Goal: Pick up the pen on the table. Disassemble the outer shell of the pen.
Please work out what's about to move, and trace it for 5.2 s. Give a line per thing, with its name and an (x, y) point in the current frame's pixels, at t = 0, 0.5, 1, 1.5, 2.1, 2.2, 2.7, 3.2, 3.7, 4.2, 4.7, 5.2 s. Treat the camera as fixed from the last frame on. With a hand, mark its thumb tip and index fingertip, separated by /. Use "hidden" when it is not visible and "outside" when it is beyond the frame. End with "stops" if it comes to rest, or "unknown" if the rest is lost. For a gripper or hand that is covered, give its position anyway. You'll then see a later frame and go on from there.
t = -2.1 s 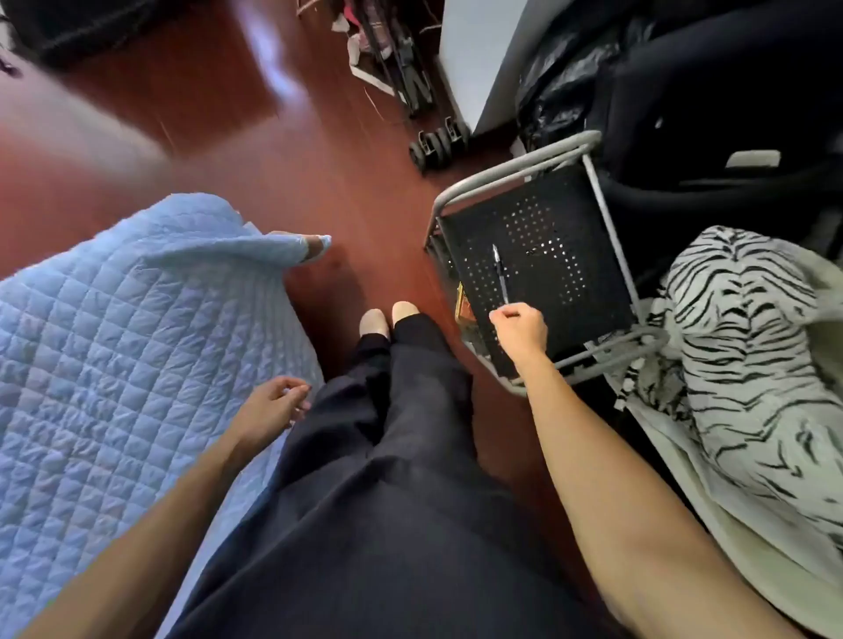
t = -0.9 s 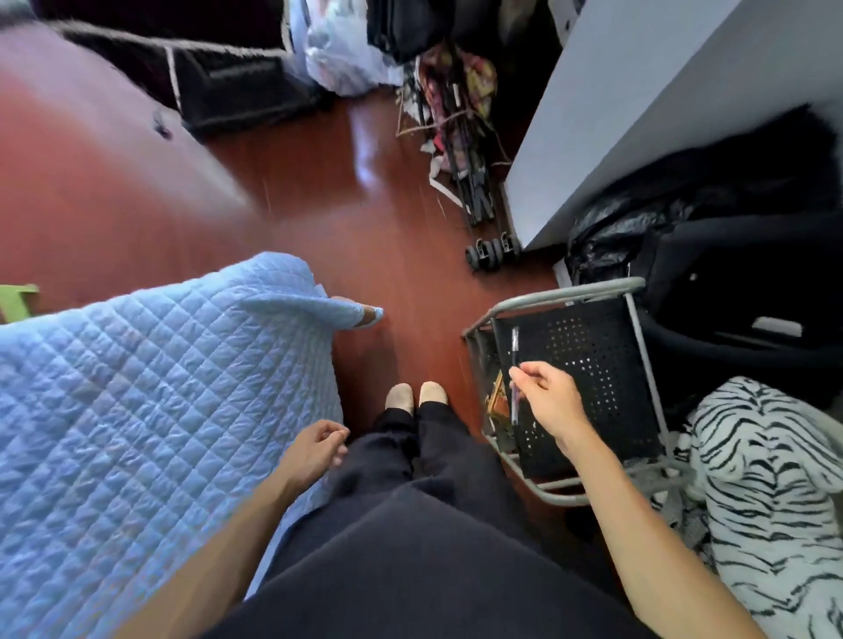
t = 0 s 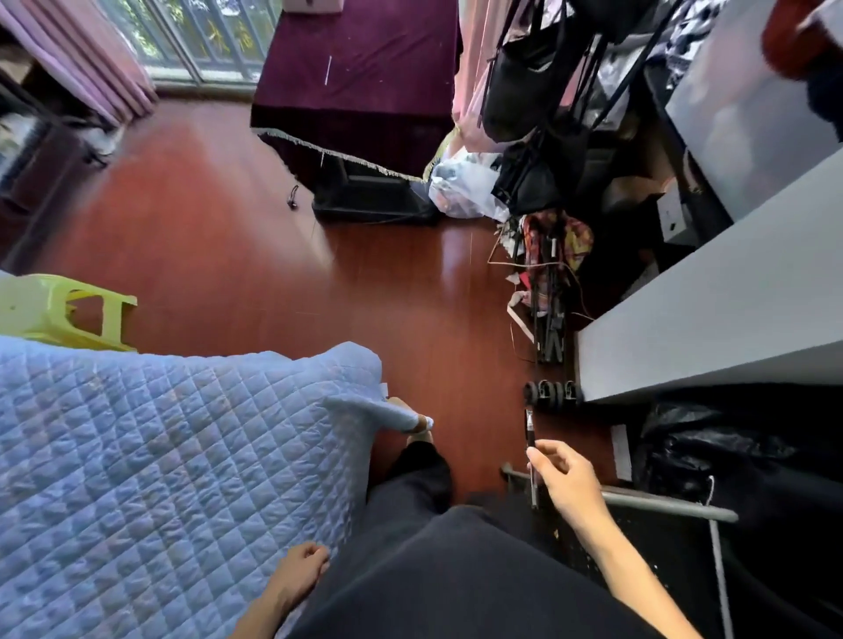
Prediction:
pen barrel with black grip: (532, 464) (496, 304) (438, 183) (382, 108) (348, 39) (345, 33) outside outside outside outside (337, 42) (338, 52)
clear pen cap with clip: (529, 418) (493, 265) (424, 156) (372, 84) (344, 19) (342, 13) outside outside outside outside (346, 48) (348, 60)
left hand: (322, 562)/(324, 576) (363, 327)/(368, 333) (317, 335)/(321, 329) (276, 186)/(282, 187) (248, 130)/(253, 133) (240, 127)/(245, 130) (270, 37)/(273, 40) outside outside outside (342, 44)/(348, 49) (343, 55)/(349, 54)
right hand: (529, 457)/(527, 455) (494, 298)/(492, 294) (435, 182)/(432, 180) (382, 109)/(379, 108) (350, 42)/(346, 41) (347, 37)/(343, 35) outside outside outside outside (347, 52)/(342, 52) (349, 63)/(346, 63)

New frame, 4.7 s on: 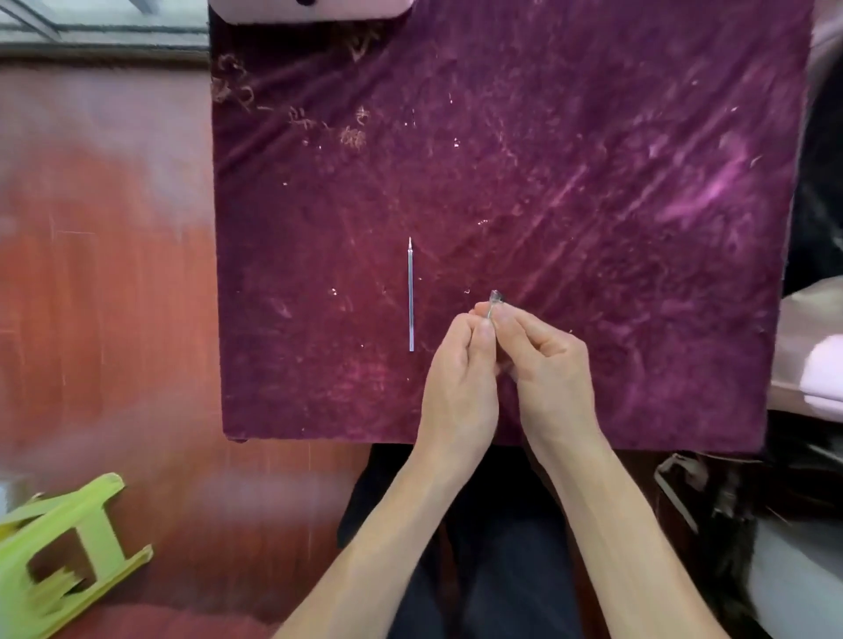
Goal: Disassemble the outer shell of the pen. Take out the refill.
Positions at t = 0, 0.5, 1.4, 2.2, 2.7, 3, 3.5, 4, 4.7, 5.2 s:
pen barrel with black grip: (485, 345) (473, 329) (466, 315) (470, 313) (463, 328) (472, 354) (473, 355) (466, 347) stops
clear pen cap with clip: (495, 302) (483, 290) (503, 184) stops
metal pen tip cone: hidden hidden (468, 271) (473, 269) (469, 276) (487, 307) (487, 309) (476, 302) (486, 304) (482, 299)
left hand: (489, 318)/(515, 346) (475, 303)/(504, 321) (471, 294)/(486, 289) (475, 291)/(489, 283) (465, 302)/(482, 297) (474, 332)/(491, 332) (477, 332)/(488, 340) (464, 327)/(492, 329) (472, 323)/(501, 326) (465, 321)/(498, 324)
right hand: (497, 313)/(479, 308) (488, 301)/(474, 296) (506, 173)/(504, 180) (509, 165)/(506, 166) (503, 270)/(492, 267) (487, 311)/(483, 314) (489, 309)/(485, 311) (487, 292)/(472, 295) (491, 292)/(479, 300) (491, 290)/(471, 292)

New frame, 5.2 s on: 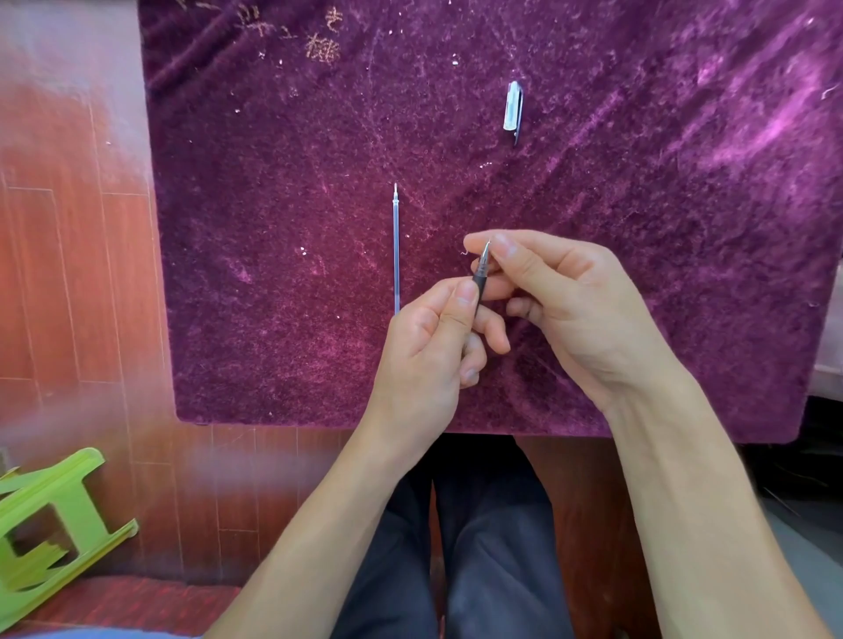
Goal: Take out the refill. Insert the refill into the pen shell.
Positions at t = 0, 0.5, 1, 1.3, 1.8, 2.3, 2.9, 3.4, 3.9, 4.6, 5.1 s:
pen barrel with black grip: (469, 319) (465, 319) (465, 319) (465, 320) (458, 291) (448, 289) (429, 284) (450, 305) (481, 349) stops
metal pen tip cone: (485, 257) (477, 259) (478, 258) (485, 240) (498, 165) hidden hidden (483, 101) stops
black ink refill: hidden hidden hidden hidden (478, 208) (454, 216) (424, 210) (452, 224) (499, 274) (502, 280) (517, 231)
left hand: (462, 285)/(503, 291) (454, 286)/(500, 288) (458, 286)/(503, 289) (459, 288)/(501, 289) (453, 258)/(493, 255) (443, 252)/(485, 245) (419, 247)/(459, 239) (441, 260)/(479, 252) (483, 298)/(522, 298) (481, 302)/(522, 296) (482, 311)/(519, 310)
right hand: (496, 246)/(471, 248) (489, 247)/(469, 254) (481, 251)/(473, 260) (491, 236)/(476, 244) (511, 157)/(496, 162) (487, 99)/(483, 93) (487, 104)/(488, 92) (530, 146)/(506, 146) (512, 272)/(497, 274) (514, 251)/(501, 258) (534, 169)/(523, 183)

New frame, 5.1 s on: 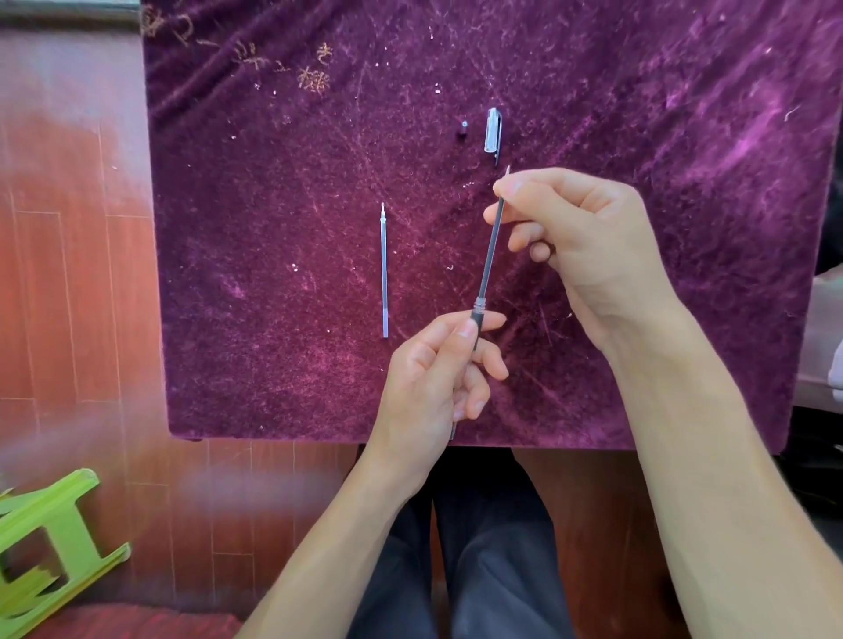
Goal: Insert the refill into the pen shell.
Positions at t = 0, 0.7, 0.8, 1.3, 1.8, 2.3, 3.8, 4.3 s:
pen barrel with black grip: (466, 365) (462, 364) (461, 362) (460, 360) (442, 356) (356, 369) (445, 348) (468, 354)
black ink refill: (493, 245) (565, 242) (570, 258) (569, 281) (562, 283) stops
blue ink refill: (385, 271) (385, 271) (385, 271) (385, 271) (385, 271) (387, 264) (524, 247) (552, 256)
left hand: (464, 323)/(500, 322) (463, 322)/(500, 321) (463, 319)/(500, 318) (460, 318)/(495, 317) (444, 313)/(478, 313) (348, 329)/(385, 320) (445, 322)/(469, 315) (472, 327)/(496, 320)
right hand: (509, 188)/(499, 201) (577, 169)/(572, 188) (576, 190)/(573, 204) (574, 219)/(575, 229) (568, 213)/(569, 219) (374, 208)/(390, 222) (573, 208)/(565, 211) (609, 219)/(600, 220)

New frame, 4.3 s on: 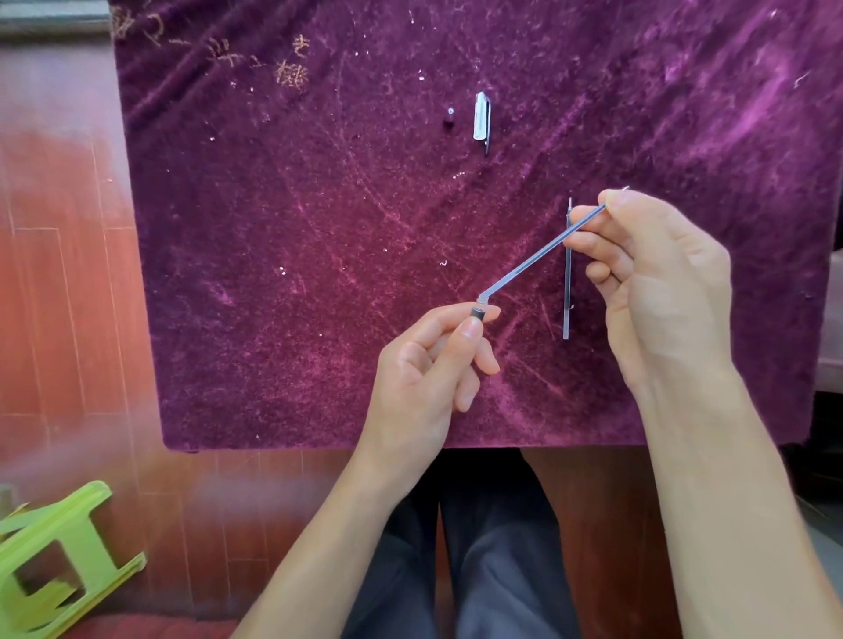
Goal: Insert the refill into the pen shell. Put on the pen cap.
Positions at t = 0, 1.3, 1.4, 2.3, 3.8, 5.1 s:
pen barrel with black grip: (465, 353) (453, 349) (452, 348) (430, 306) (453, 297) (470, 316)
metal pen tip cone: (450, 113) (450, 113) (450, 113) (450, 113) (479, 217) (486, 246)
blue ink refill: (551, 245) (473, 281) (471, 284) (443, 241) (468, 238) hidden
left hand: (468, 324)/(494, 316) (453, 319)/(480, 309) (449, 318)/(478, 305) (426, 277)/(456, 265) (450, 270)/(478, 261) (467, 277)/(506, 275)
right hand: (609, 202)/(600, 204) (495, 244)/(480, 245) (490, 252)/(475, 253) (502, 188)/(491, 180) (496, 216)/(483, 212) (501, 248)/(475, 257)

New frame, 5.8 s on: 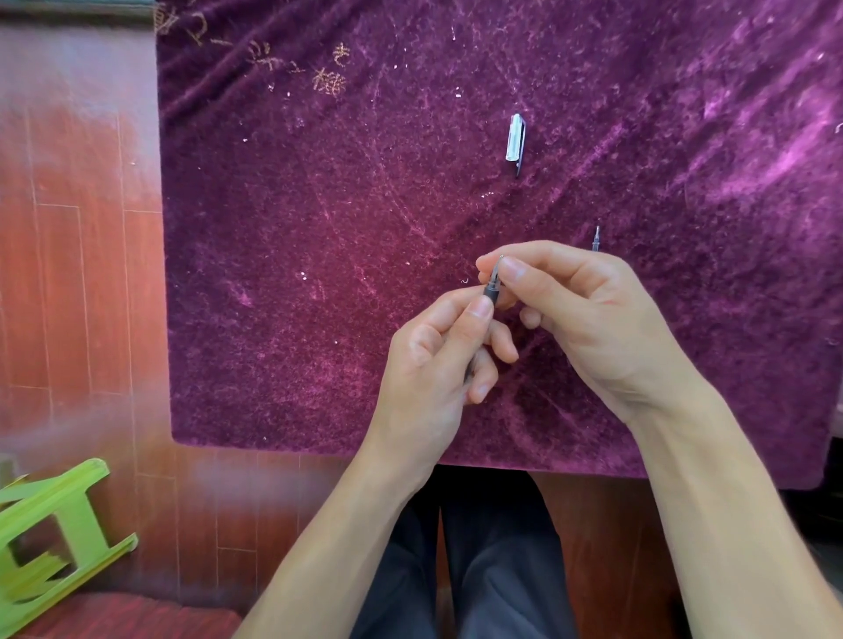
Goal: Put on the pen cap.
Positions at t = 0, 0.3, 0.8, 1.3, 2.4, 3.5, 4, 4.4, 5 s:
pen barrel with black grip: (476, 340) (473, 336) (473, 334) (470, 337) (446, 309) (451, 298) (460, 319) (461, 331) (463, 352)
clear pen cap with clip: (515, 140) (515, 140) (515, 140) (515, 140) (515, 140) (521, 174) (507, 223) (498, 260) (493, 288)
metal pen tip cone: (494, 277) (494, 267) (494, 265) (490, 269) (456, 242) (476, 222) (493, 251) hidden hidden
left hand: (478, 302)/(517, 295) (476, 300)/(515, 290) (474, 296)/(512, 289) (468, 297)/(507, 294) (450, 279)/(467, 266) (454, 268)/(468, 267) (462, 294)/(477, 296) (462, 304)/(482, 303) (462, 329)/(475, 336)
right hand: (508, 267)/(483, 270) (507, 257)/(478, 260) (512, 257)/(482, 253) (509, 263)/(474, 263) (519, 190)/(511, 196) (530, 163)/(526, 146) (515, 218)/(514, 193) (510, 254)/(504, 234) (501, 279)/(496, 264)

